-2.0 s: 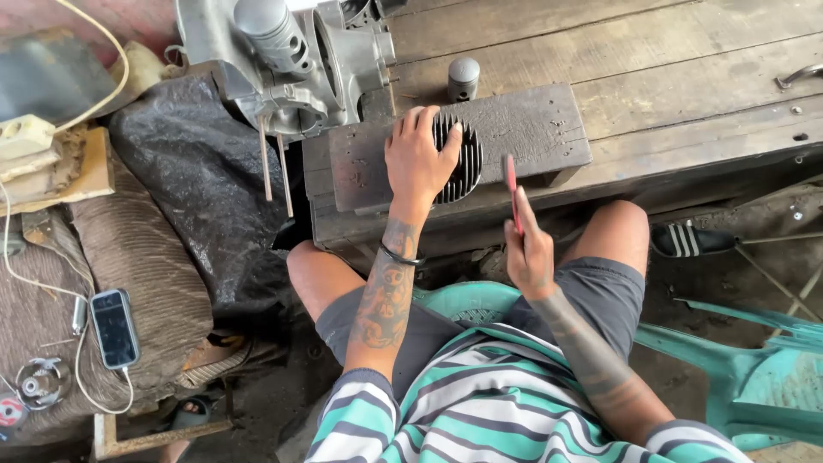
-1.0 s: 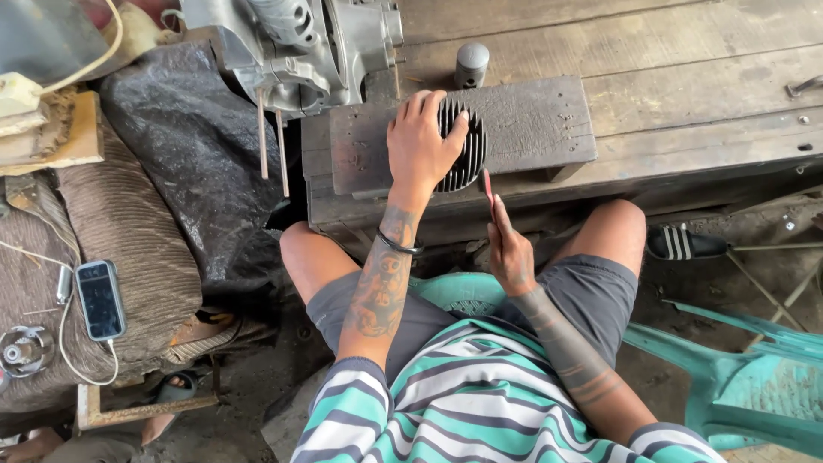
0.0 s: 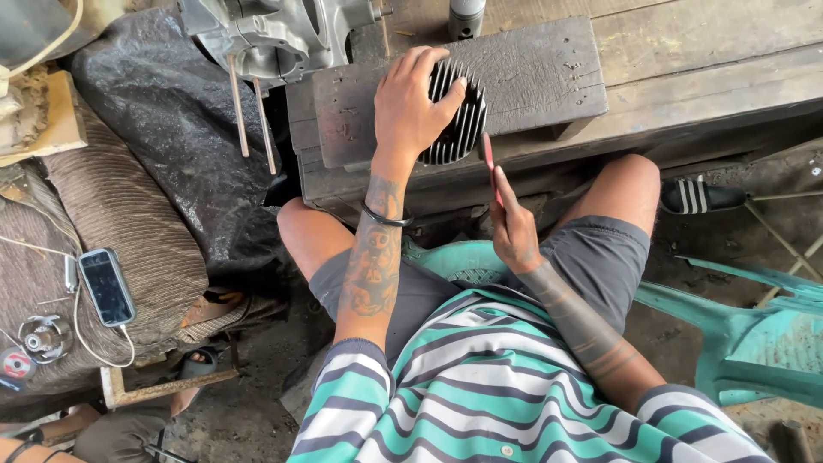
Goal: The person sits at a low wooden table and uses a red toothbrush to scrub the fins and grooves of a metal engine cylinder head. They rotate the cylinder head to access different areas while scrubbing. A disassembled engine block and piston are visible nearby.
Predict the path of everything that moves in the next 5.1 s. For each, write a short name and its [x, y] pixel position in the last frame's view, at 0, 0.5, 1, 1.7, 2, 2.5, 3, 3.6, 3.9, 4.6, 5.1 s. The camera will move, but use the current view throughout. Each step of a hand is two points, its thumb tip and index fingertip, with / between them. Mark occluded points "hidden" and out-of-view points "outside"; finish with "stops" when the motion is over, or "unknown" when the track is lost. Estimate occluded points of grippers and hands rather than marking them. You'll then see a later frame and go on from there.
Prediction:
red toothbrush: [491, 166] [486, 175] [488, 175] [484, 178] [481, 191] [489, 192] [487, 198] stops
finned metal cylinder head: [446, 112] [446, 113] [444, 112] [444, 113] [443, 114] [442, 119] [437, 116] [452, 87] stops
left hand: [460, 81]/[449, 57] [460, 80]/[447, 57] [457, 82]/[446, 59] [458, 81]/[445, 60] [459, 81]/[446, 57] [466, 91]/[457, 68] [449, 118]/[432, 74] [473, 105]/[452, 43] [403, 138]/[384, 112] [302, 233]/[282, 254] [311, 229]/[302, 260]
right hand: [495, 205]/[500, 171] [492, 212]/[495, 181] [497, 212]/[498, 182] [495, 214]/[493, 184] [493, 215]/[485, 191] [503, 211]/[503, 211] [501, 211]/[498, 214] [495, 210]/[489, 218] [501, 209]/[498, 220] [502, 202]/[503, 228] [499, 204]/[501, 230]

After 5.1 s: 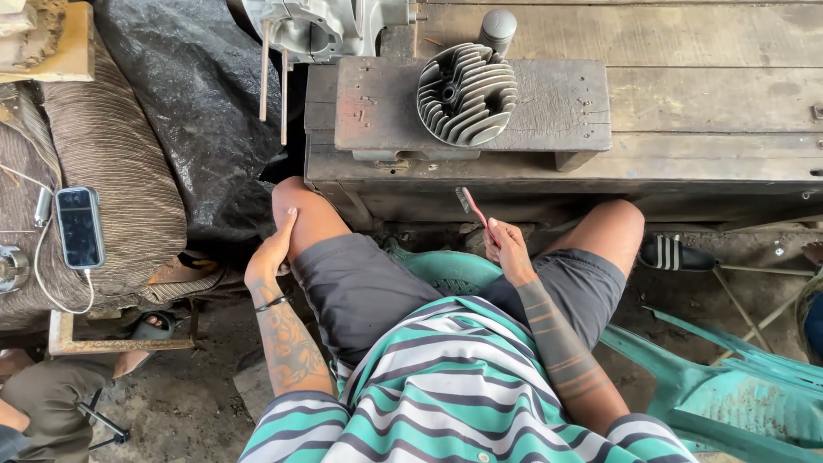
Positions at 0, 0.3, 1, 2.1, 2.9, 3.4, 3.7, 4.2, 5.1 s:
red toothbrush: [478, 213] [476, 215] [473, 214] [487, 180] [486, 176] [496, 173] [513, 163] [506, 165] [505, 165]
left hand: [304, 204]/[287, 235] [303, 200]/[291, 230] [302, 205]/[280, 229] [306, 225]/[274, 241] [308, 216]/[272, 235] [309, 224]/[278, 233] [304, 223]/[272, 238] [310, 223]/[281, 243] [310, 221]/[288, 247]
right hand: [491, 219]/[488, 243] [490, 219]/[485, 243] [486, 218]/[482, 241] [499, 194]/[496, 212] [503, 186]/[493, 199] [516, 182]/[503, 192] [533, 180]/[516, 190] [524, 181]/[509, 192] [525, 181]/[511, 192]

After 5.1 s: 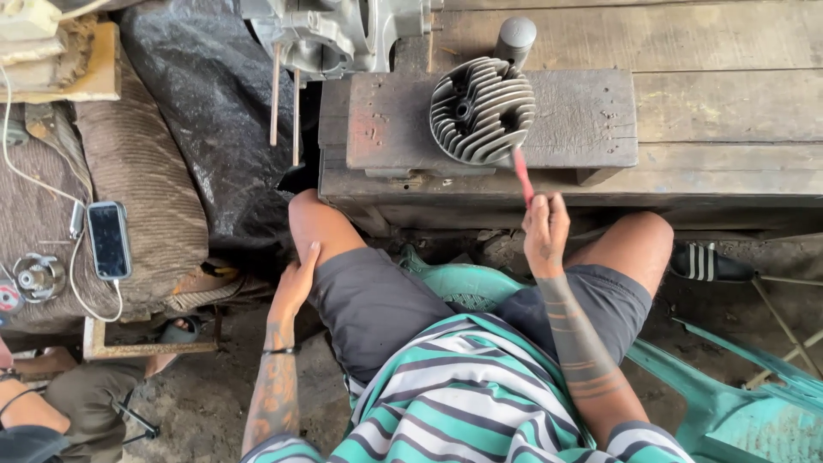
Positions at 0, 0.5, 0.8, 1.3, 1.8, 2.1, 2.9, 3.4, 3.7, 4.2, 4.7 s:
red toothbrush: [525, 180] [525, 177] [515, 183] [518, 179] [498, 189] [510, 186] [524, 177] [547, 168] [565, 160] [538, 162] [567, 150]
left hand: [326, 239]/[305, 262] [315, 237]/[296, 245] [321, 242]/[291, 250] [325, 244]/[295, 249] [328, 244]/[292, 254] [327, 232]/[294, 245] [326, 238]/[290, 239] [333, 251]/[319, 248] [461, 164]/[436, 113] [484, 133]/[465, 88] [489, 154]/[454, 120]
right hand: [546, 197]/[531, 208] [544, 194]/[529, 202] [537, 194]/[522, 206] [542, 190]/[527, 203] [524, 196]/[516, 208] [535, 198]/[526, 210] [546, 187]/[535, 197] [566, 185]/[549, 194] [582, 176]/[565, 193] [541, 180]/[530, 187] [568, 177]/[553, 196]

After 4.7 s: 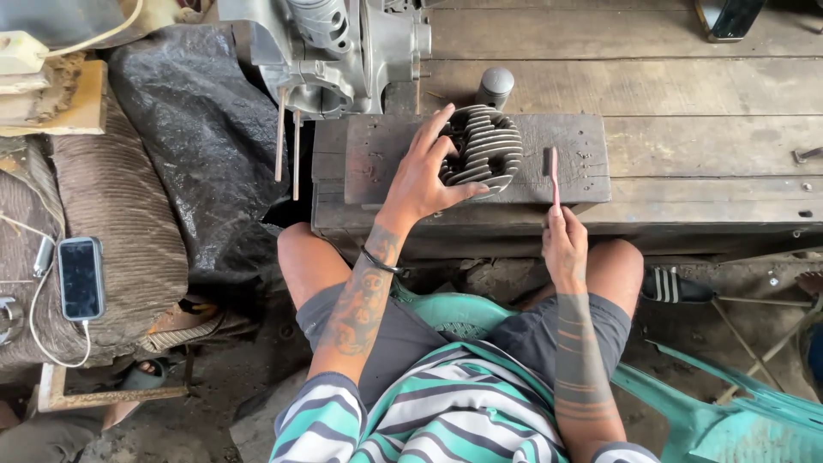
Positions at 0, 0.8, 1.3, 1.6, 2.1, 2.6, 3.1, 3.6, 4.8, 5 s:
red toothbrush: [554, 185] [531, 188] [533, 186] [534, 186] [534, 186] [528, 184] [529, 189] [529, 192] [530, 187] [532, 186]
left hand: [488, 189]/[454, 158] [485, 192]/[453, 159] [482, 189]/[456, 150] [485, 197]/[458, 155] [482, 179]/[454, 153] [473, 159]/[448, 119] [454, 160]/[452, 119] [449, 159]/[448, 116] stops
right hand: [557, 209]/[544, 227] [536, 210]/[524, 234] [536, 208]/[525, 231] [539, 206]/[527, 231] [540, 205]/[529, 232] [529, 207]/[515, 232] [539, 207]/[525, 236] [538, 211]/[524, 239] [536, 205]/[520, 233] [539, 200]/[524, 228]

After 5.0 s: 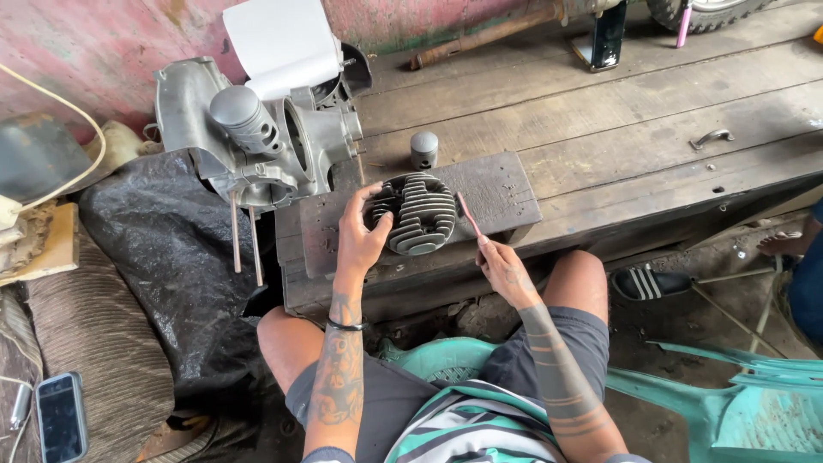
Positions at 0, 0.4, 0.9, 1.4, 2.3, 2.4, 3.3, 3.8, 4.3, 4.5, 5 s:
left hand: [389, 214]/[381, 187] [387, 213]/[380, 186] [392, 208]/[376, 179] [395, 204]/[377, 178] [427, 234]/[392, 182] [426, 234]/[392, 181] [429, 237]/[400, 185] [425, 236]/[397, 184] [427, 237]/[404, 199] stops

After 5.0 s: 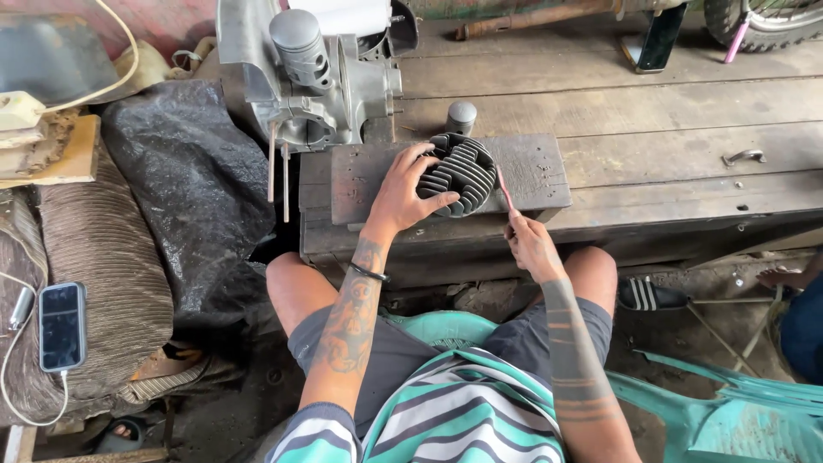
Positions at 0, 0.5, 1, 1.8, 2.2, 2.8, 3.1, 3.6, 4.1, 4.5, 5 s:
red toothbrush: [507, 195] [507, 202] [509, 201] [532, 204] [515, 216] [507, 219] [477, 201] [467, 189] [478, 195] [452, 175] [483, 204]
left hand: [460, 201]/[439, 164] [457, 196]/[438, 165] [453, 190]/[440, 166] [449, 192]/[437, 170] [439, 183]/[441, 159] stops
right hand: [514, 208]/[507, 236] [513, 216]/[505, 243] [518, 219]/[510, 248] [540, 224]/[528, 235] [522, 231]/[510, 240] [518, 237]/[513, 221] [494, 220]/[485, 198] [489, 211]/[477, 188] [500, 219]/[487, 192] [465, 191]/[456, 176] [498, 225]/[489, 202]

